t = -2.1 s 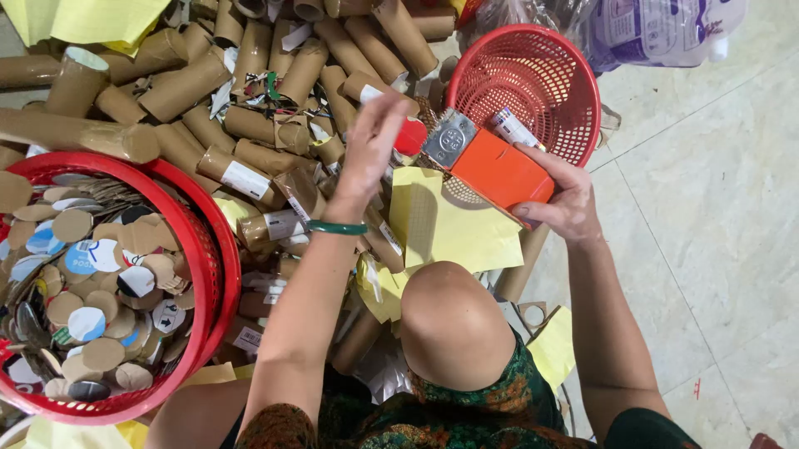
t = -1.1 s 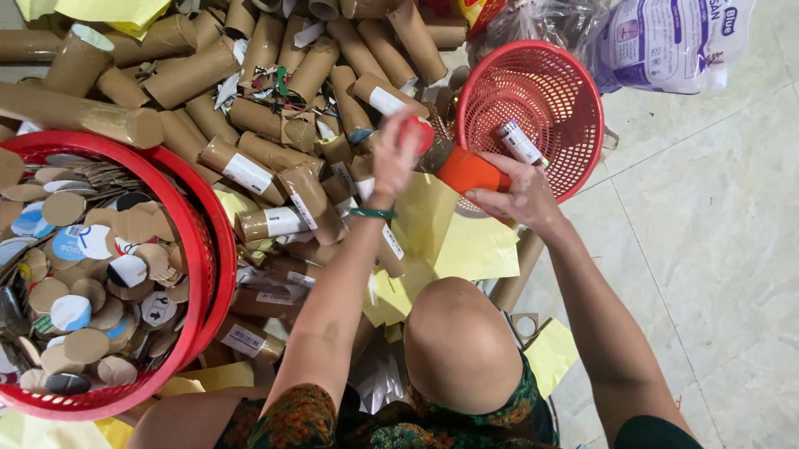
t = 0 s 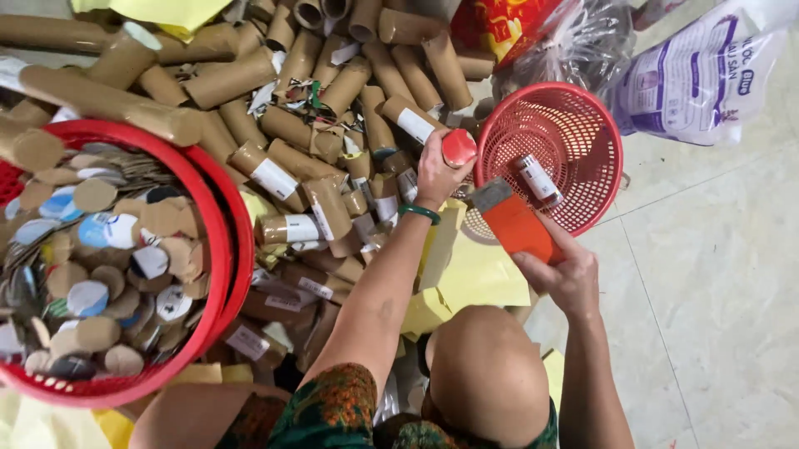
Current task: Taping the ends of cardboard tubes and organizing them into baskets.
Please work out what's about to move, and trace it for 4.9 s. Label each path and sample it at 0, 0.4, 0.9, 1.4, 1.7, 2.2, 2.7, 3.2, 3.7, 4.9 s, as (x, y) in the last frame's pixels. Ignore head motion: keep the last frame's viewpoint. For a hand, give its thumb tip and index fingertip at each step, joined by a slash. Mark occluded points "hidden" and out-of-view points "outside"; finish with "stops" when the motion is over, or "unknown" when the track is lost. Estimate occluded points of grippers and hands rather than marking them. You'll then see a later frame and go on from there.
orange tape dispenser: (512, 222) (515, 237) (520, 235) (514, 210) (539, 191) (515, 197) (522, 205) (522, 206) (514, 201) (497, 208)
cardboard tube with red end cap: (456, 150) (421, 191) (388, 172) (299, 64) (299, 64) (299, 64) (299, 64) (299, 64) (299, 64) hidden
labelled cardboard tube with yellow paper inside: (412, 121) (412, 121) (412, 121) (428, 116) (429, 121) (421, 160) (440, 164) (441, 156) (440, 162) (418, 182)
left hand: (475, 158)/(449, 129) (437, 177)/(399, 158) (328, 205)/(340, 184) (450, 151)/(470, 124) (451, 153)/(465, 131) (444, 173)/(410, 145) (459, 175)/(435, 141) (461, 172)/(434, 130) (459, 175)/(434, 140) (437, 193)/(397, 166)
right hand: (517, 254)/(537, 214) (522, 263)/(536, 224) (524, 266)/(538, 227) (516, 240)/(535, 206) (537, 221)/(563, 186) (518, 230)/(540, 187) (524, 235)/(545, 196) (521, 238)/(543, 198) (517, 235)/(538, 194) (507, 238)/(518, 194)

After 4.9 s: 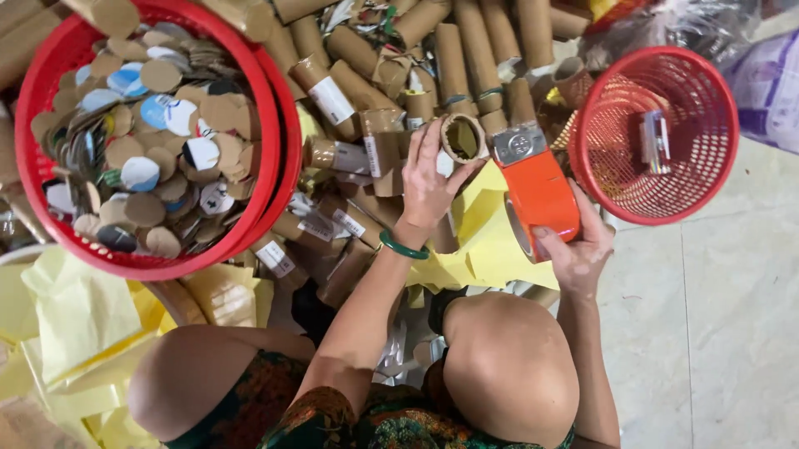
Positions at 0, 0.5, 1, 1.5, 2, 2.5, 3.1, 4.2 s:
orange tape dispenser: (537, 191) (489, 183) (459, 184) (460, 195) (472, 198) (461, 198) (405, 208) (277, 268)
labelled cardboard tube with yellow paper inside: (459, 142) (324, 165) (327, 205) (331, 228) (301, 216) (329, 207) (280, 268) (274, 267)
left hand: (477, 159)/(442, 117) (356, 167)/(313, 149) (355, 208)/(321, 190) (360, 222)/(329, 206) (320, 207)/(307, 205) (355, 210)/(322, 194) (312, 257)/(277, 261) (232, 198)/(194, 186)
right hand: (537, 226)/(565, 182) (497, 222)/(519, 169) (467, 219)/(482, 169) (466, 230)/(485, 182) (475, 234)/(499, 184) (467, 234)/(484, 183) (419, 243)/(425, 188) (301, 302)/(289, 251)

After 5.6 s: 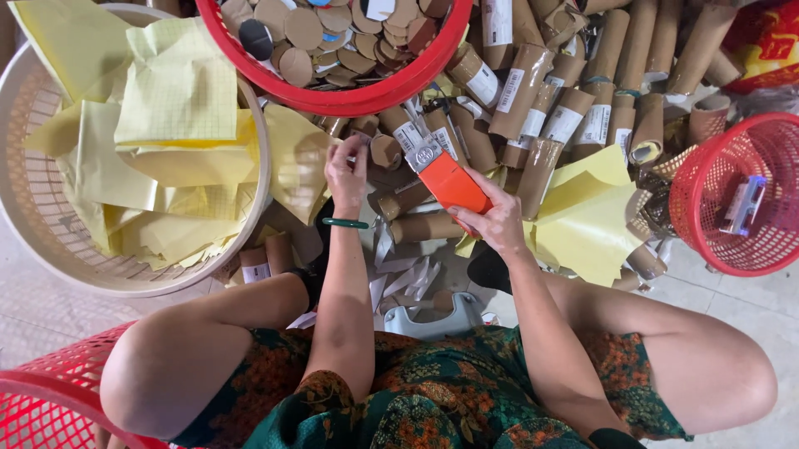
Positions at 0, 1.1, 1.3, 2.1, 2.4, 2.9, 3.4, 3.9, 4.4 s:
orange tape dispenser: (447, 181) (426, 177) (429, 181) (440, 178) (454, 184) (437, 178) (441, 177) (476, 165) (475, 166)
brown cardboard disc: (386, 151) (386, 151) (388, 147) (392, 151) (393, 152) (393, 152) (394, 148) (371, 130) hidden
left hand: (362, 146)/(357, 137) (366, 132)/(355, 127) (404, 155)/(383, 127) (383, 150)/(388, 154) (368, 133)/(371, 142) (381, 133)/(367, 136) (411, 154)/(386, 129) (396, 146)/(360, 124) (380, 150)/(393, 147)
right hand: (453, 211)/(467, 170) (428, 203)/(438, 166) (426, 203)/(434, 165) (460, 211)/(459, 164) (478, 218)/(469, 172) (436, 200)/(446, 164) (431, 207)/(442, 167) (468, 191)/(490, 155) (470, 193)/(490, 154)

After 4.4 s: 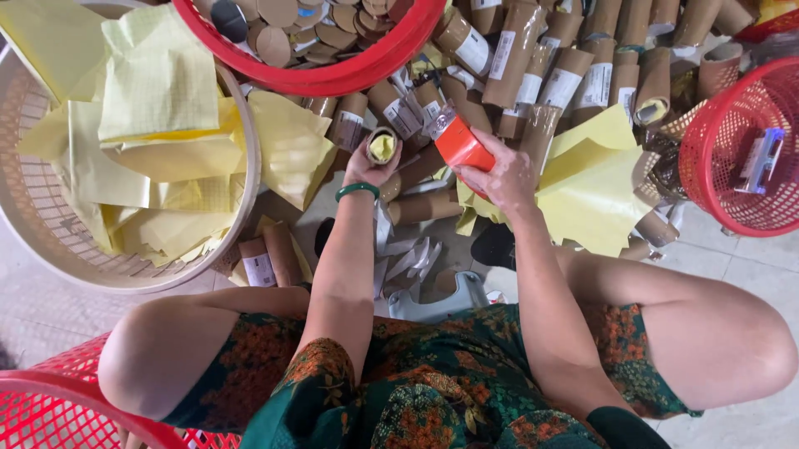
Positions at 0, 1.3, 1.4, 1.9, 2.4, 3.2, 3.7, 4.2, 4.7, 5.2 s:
orange tape dispenser: (459, 143) (447, 145) (447, 146) (444, 156) (415, 160) (430, 168) (440, 167) (449, 136) (448, 145) (455, 167)
labelled cardboard tube with yellow paper inside: (382, 150) (381, 144) (381, 144) (381, 144) (390, 145) (404, 147) (384, 133) (384, 145) stops
brown cardboard disc: hidden (313, 61) (349, 105) (379, 140) hidden hidden hidden (389, 111) (386, 123) (383, 138)
left hand: (369, 134)/(382, 130) (298, 64)/(291, 61) (330, 106)/(324, 98) (363, 135)/(358, 130) (362, 125)/(366, 123) (412, 146)/(395, 124) (379, 127)/(377, 117) (383, 130)/(384, 122) (363, 116)/(385, 118) (361, 130)/(358, 128)
right hand: (455, 171)/(474, 130) (449, 181)/(462, 133) (448, 179)/(461, 133) (451, 189)/(457, 141) (436, 197)/(432, 145) (421, 191)/(429, 152) (454, 194)/(449, 148) (466, 171)/(464, 116) (478, 186)/(470, 124) (458, 188)/(457, 149)

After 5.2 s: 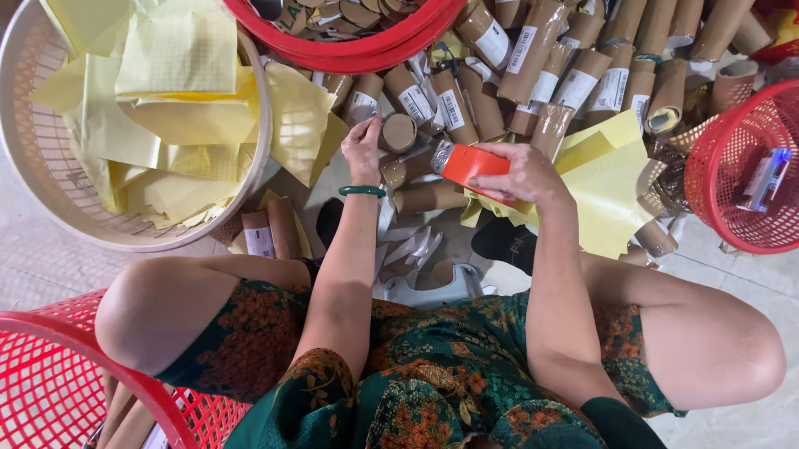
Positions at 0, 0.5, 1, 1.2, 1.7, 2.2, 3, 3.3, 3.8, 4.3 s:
orange tape dispenser: (472, 167) (448, 162) (448, 165) (449, 163) (445, 164) (453, 157) (458, 131) (458, 129) (506, 157) (460, 153)
left hand: (378, 122)/(376, 120) (382, 124)/(380, 128) (426, 147)/(403, 117) (403, 132)/(396, 115) (418, 144)/(398, 116) (409, 149)/(404, 110) (396, 97)/(405, 97) (397, 99)/(407, 103) (362, 94)/(365, 107) (393, 120)/(377, 110)
right hand: (473, 188)/(476, 149) (444, 186)/(455, 148) (444, 186)/(452, 148) (446, 186)/(454, 147) (441, 185)/(450, 147) (428, 195)/(437, 151) (477, 168)/(478, 114) (474, 166)/(477, 110) (520, 180)/(510, 135) (459, 179)/(465, 139)

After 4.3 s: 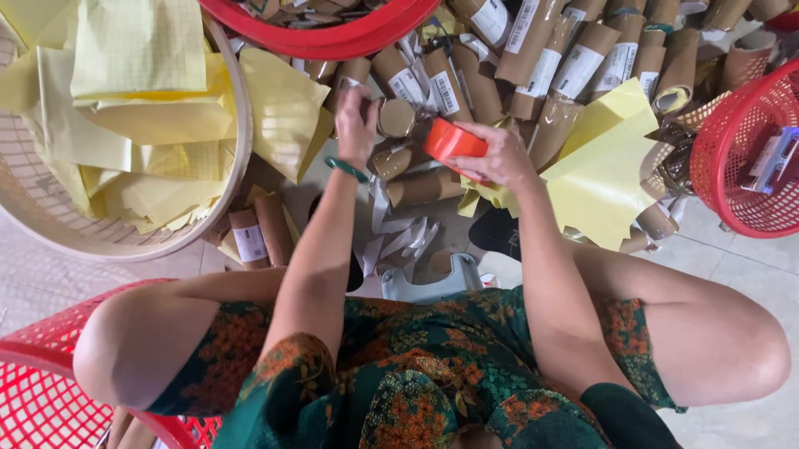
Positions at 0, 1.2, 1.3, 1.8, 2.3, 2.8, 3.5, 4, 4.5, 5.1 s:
orange tape dispenser: (451, 141) (463, 137) (447, 142) (431, 168) (440, 165) (439, 159) (538, 155) (524, 138) (542, 126) (457, 151)
labelled cardboard tube with yellow paper inside: (396, 122) (405, 122) (402, 133) (409, 119) (408, 114) (402, 122) (406, 87) (430, 110) (410, 95) (397, 121)
left hand: (381, 108)/(364, 98) (406, 103)/(403, 99) (406, 107)/(415, 109) (373, 91)/(387, 108) (407, 102)/(394, 79) (398, 156)/(393, 107) (412, 87)/(394, 50) (417, 82)/(432, 84) (382, 94)/(402, 87) (403, 117)/(419, 122)
right hand: (450, 169)/(456, 126) (476, 169)/(483, 124) (464, 178)/(470, 131) (433, 202)/(445, 159) (435, 185)/(450, 152) (439, 179)/(455, 147) (551, 194)/(559, 140) (482, 190)/(505, 129) (528, 157)/(555, 111) (469, 183)/(478, 136)

